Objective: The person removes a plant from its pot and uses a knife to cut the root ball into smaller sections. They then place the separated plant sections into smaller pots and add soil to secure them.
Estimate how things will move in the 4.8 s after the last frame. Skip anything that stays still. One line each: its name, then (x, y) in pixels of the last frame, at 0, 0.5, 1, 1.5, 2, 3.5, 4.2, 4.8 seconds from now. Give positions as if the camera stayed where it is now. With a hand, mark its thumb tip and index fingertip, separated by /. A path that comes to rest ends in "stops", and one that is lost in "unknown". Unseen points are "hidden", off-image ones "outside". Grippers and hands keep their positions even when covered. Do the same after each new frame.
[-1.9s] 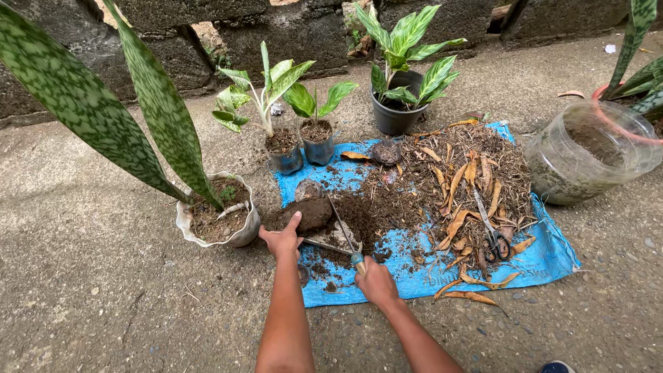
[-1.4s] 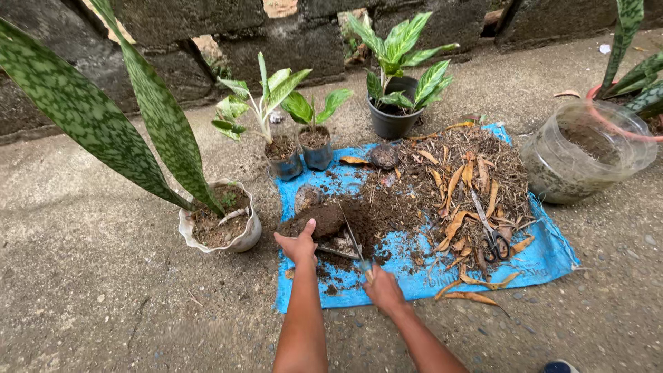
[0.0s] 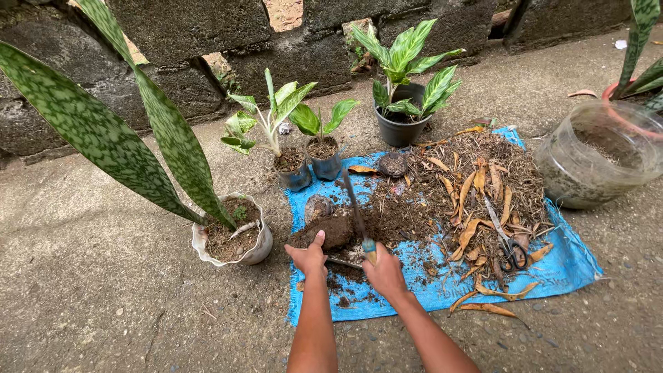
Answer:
knife with teal and wooden handle: (360, 222) (361, 236) (361, 247) (362, 244) (359, 243) (355, 229) stops
right hand: (368, 261)/(371, 255) (372, 277)/(376, 270) (373, 282)/(377, 276) (371, 282)/(375, 277) (371, 287)/(374, 282) (366, 272)/(369, 270) (367, 270)/(371, 263) (368, 269)/(372, 265)

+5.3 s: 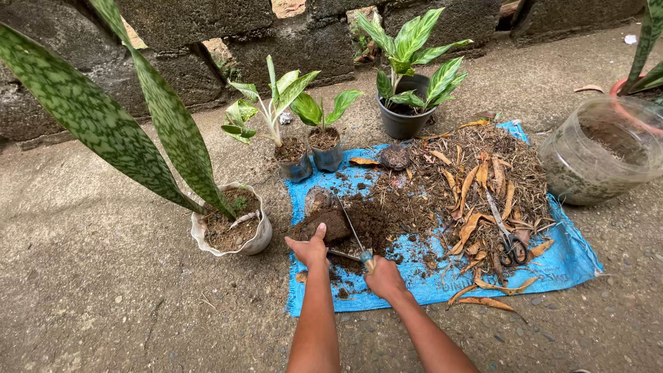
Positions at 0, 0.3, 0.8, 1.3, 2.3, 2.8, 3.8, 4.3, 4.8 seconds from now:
knife with teal and wooden handle: (356, 237) (362, 236) (357, 221) (354, 236) (354, 237) (359, 221) (355, 232) (355, 242) (353, 240)
right hand: (371, 274)/(372, 271) (364, 266)/(364, 266) (364, 260)/(367, 256) (366, 272)/(369, 267) (364, 273)/(364, 267) (363, 264)/(363, 258) (366, 267)/(368, 261) (367, 277)/(370, 274) (368, 279)/(370, 275)

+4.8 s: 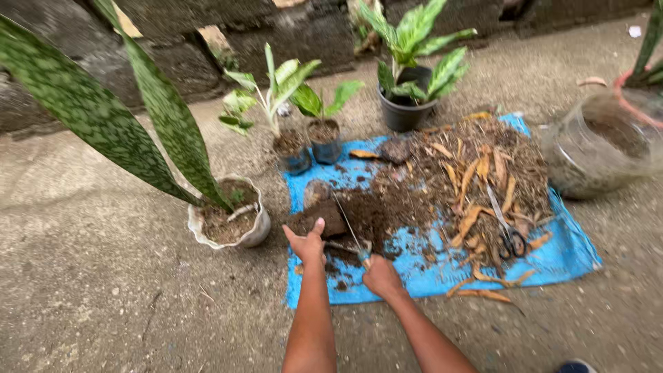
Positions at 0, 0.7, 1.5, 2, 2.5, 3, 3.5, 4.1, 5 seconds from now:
knife with teal and wooden handle: (353, 235) (351, 235) (353, 233) (355, 238) (354, 236) (353, 217) (350, 215) (351, 231) (348, 236)
right hand: (368, 274)/(370, 270) (368, 274)/(372, 269) (363, 269)/(367, 263) (366, 278)/(372, 270) (366, 277)/(369, 267) (359, 258)/(361, 251) (359, 257)/(364, 249) (363, 270)/(368, 261) (359, 271)/(362, 264)

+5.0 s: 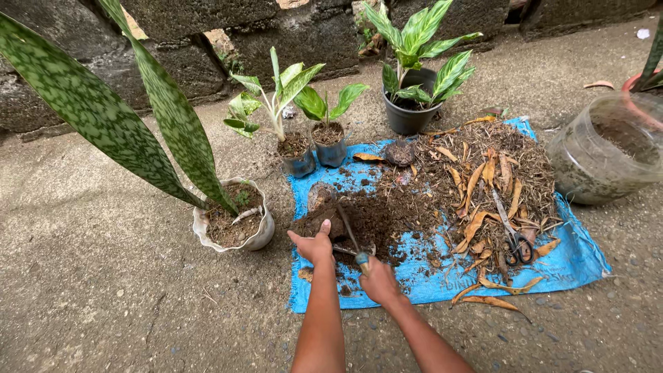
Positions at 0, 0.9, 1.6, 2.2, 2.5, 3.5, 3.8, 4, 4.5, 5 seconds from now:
knife with teal and wooden handle: (352, 236) (357, 236) (351, 231) (355, 239) (360, 220) (354, 243) (361, 219) (358, 240) (361, 234) (353, 222)
right hand: (363, 272)/(365, 265) (370, 274)/(373, 267) (367, 268)/(370, 261) (371, 279)/(373, 273) (365, 266)/(366, 260) (369, 279)/(372, 271) (366, 260)/(372, 252) (372, 278)/(375, 270) (369, 266)/(371, 259) (364, 262)/(370, 252)

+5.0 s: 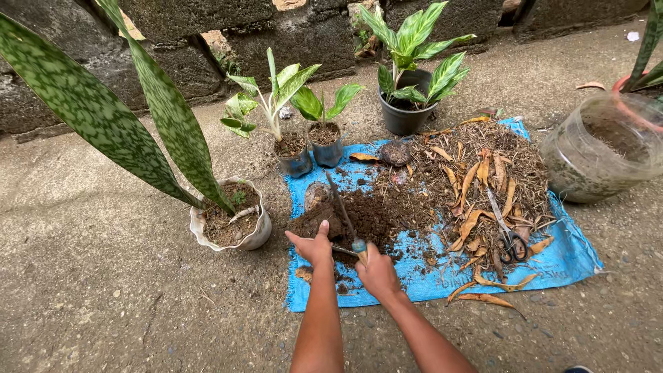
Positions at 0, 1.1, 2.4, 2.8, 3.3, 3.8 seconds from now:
knife with teal and wooden handle: (349, 223) (351, 236) (352, 238) (356, 221) (350, 227) (351, 240)
right hand: (360, 262)/(366, 252) (366, 277)/(369, 270) (367, 281)/(369, 271) (361, 261)/(364, 255) (360, 264)/(365, 255) (365, 281)/(369, 271)

